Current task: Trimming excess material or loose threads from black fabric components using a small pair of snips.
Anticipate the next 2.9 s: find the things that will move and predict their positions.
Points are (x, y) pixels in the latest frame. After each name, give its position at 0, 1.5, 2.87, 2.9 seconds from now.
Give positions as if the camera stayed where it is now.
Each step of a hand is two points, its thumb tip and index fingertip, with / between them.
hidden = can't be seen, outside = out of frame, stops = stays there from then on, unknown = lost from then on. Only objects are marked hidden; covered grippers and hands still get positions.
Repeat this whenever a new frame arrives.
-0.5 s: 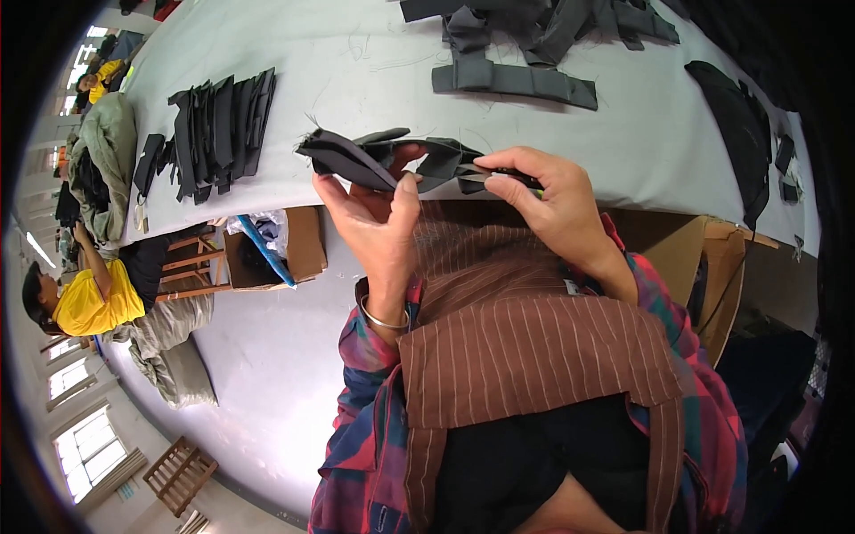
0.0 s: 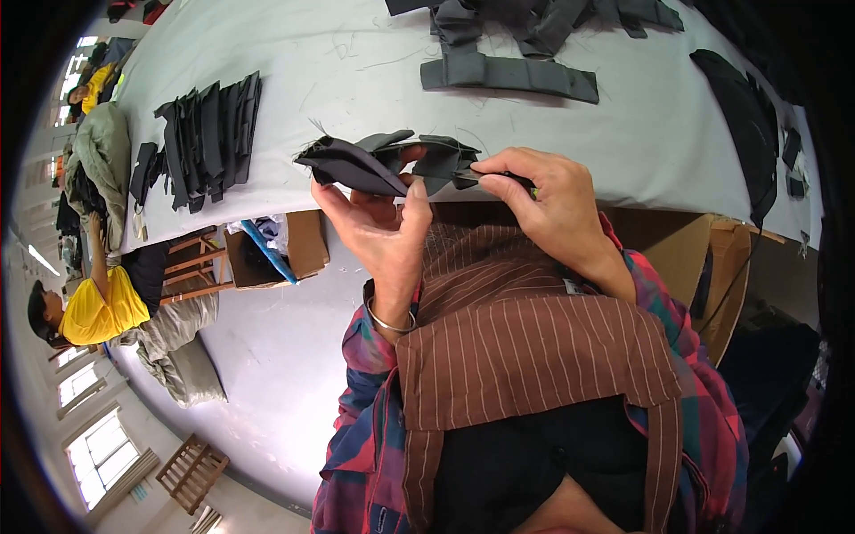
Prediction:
black fabric strip bundle: (383, 166) (402, 178) (469, 221) (469, 221)
small thread snips: (494, 176) hidden (494, 136) (495, 135)
left hand: (423, 178)/(338, 144) (451, 203)/(349, 167) (444, 202)/(425, 171) (443, 202)/(424, 171)
right hand: (487, 178)/(485, 171) (463, 182)/(463, 179) (470, 152)/(470, 143) (471, 152)/(471, 145)

